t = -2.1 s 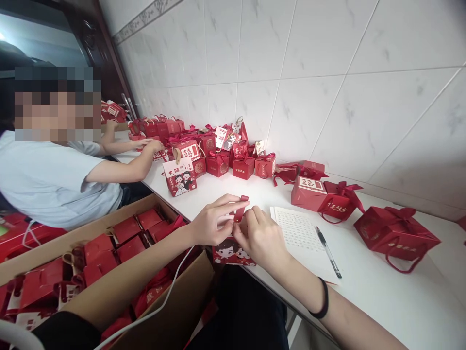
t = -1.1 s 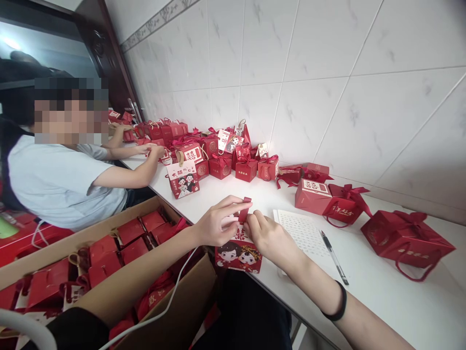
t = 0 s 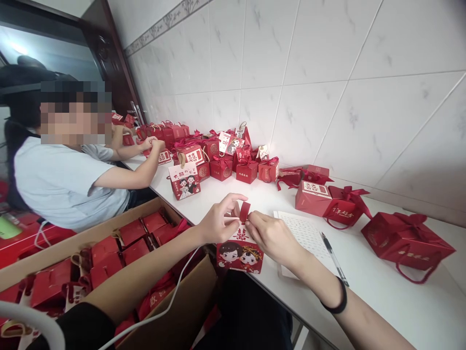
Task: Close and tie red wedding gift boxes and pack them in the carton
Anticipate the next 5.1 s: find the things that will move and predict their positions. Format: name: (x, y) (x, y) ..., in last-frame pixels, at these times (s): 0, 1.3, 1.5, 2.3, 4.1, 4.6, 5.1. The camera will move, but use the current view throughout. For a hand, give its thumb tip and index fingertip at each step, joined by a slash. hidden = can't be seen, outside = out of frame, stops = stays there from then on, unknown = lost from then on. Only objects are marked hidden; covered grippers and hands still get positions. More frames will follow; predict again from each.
red gift box with cartoon couple faces and red loop: (240, 248) (206, 229) (161, 224) (7, 331) (69, 317) (71, 309) hidden
left hand: (238, 224)/(246, 202) (179, 249)/(194, 231) (140, 248)/(151, 237) outside (69, 301)/(50, 310) (67, 304)/(39, 321) unknown
right hand: (249, 221)/(251, 231) (259, 214)/(247, 212) (237, 252)/(235, 237) (241, 272)/(234, 250) (240, 271)/(235, 250) (238, 268)/(234, 250) (333, 240)/(335, 241)

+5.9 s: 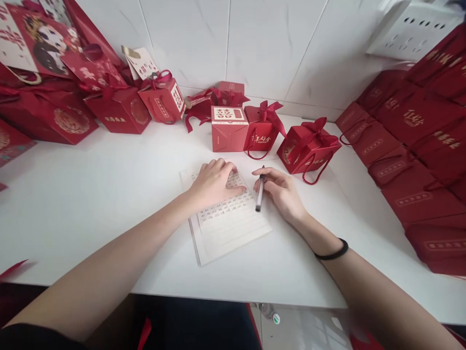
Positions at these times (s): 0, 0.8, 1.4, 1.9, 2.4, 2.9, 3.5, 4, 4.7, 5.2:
clear pen with black grip: (261, 190) (309, 161) (296, 176) (296, 186) (297, 184) (303, 180) (262, 190) hidden hidden (252, 184)
left hand: (244, 188)/(236, 175) (248, 193)/(236, 174) (247, 193)/(238, 176) (252, 196)/(239, 176) (252, 197)/(240, 177) (252, 197)/(240, 177) (246, 193)/(238, 178) (261, 198)/(267, 183) (262, 215)/(270, 203) (290, 252)/(295, 250)
right hand: (263, 182)/(255, 176) (287, 171)/(274, 177) (253, 185)/(267, 190) (254, 193)/(268, 200) (255, 193)/(270, 200) (261, 182)/(277, 193) (270, 173)/(257, 166) unknown

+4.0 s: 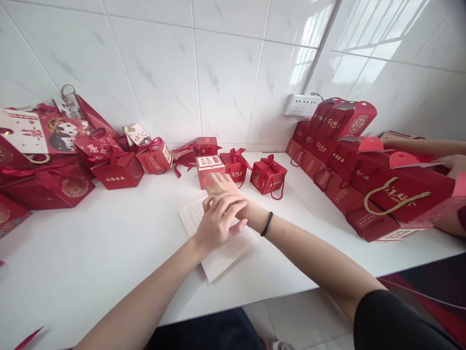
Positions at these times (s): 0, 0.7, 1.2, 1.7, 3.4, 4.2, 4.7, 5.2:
red bride-and-groom gift box with gold loop: hidden hidden hidden hidden hidden outside (221, 228) (219, 223)
left hand: (244, 216)/(245, 204) (246, 225)/(248, 215) (263, 238)/(269, 240) (276, 254)/(295, 271) (157, 276)/(176, 247) outside (214, 200)/(211, 208) (227, 186)/(216, 176)

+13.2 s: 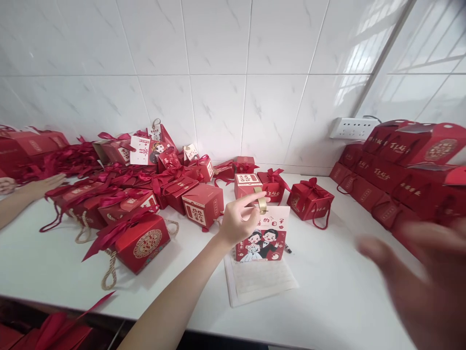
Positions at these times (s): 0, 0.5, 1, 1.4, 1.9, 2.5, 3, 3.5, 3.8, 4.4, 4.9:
left hand: (260, 210)/(265, 193) (262, 204)/(263, 192) (264, 204)/(264, 191) (263, 204)/(263, 190) (259, 212)/(265, 190) (258, 212)/(263, 190) (259, 211)/(263, 190) (259, 211)/(264, 190) (260, 210)/(264, 190) (258, 208)/(262, 202) (257, 206)/(259, 201)

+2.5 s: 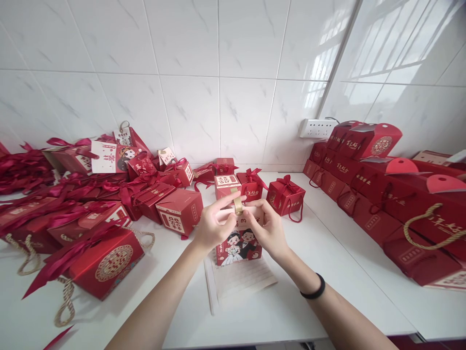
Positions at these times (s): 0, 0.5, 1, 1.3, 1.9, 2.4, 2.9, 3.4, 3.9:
left hand: (235, 215)/(240, 192) (236, 214)/(239, 192) (236, 213)/(240, 192) (237, 213)/(240, 192) (235, 210)/(238, 205) (234, 209)/(235, 204) (236, 211)/(242, 208) stops

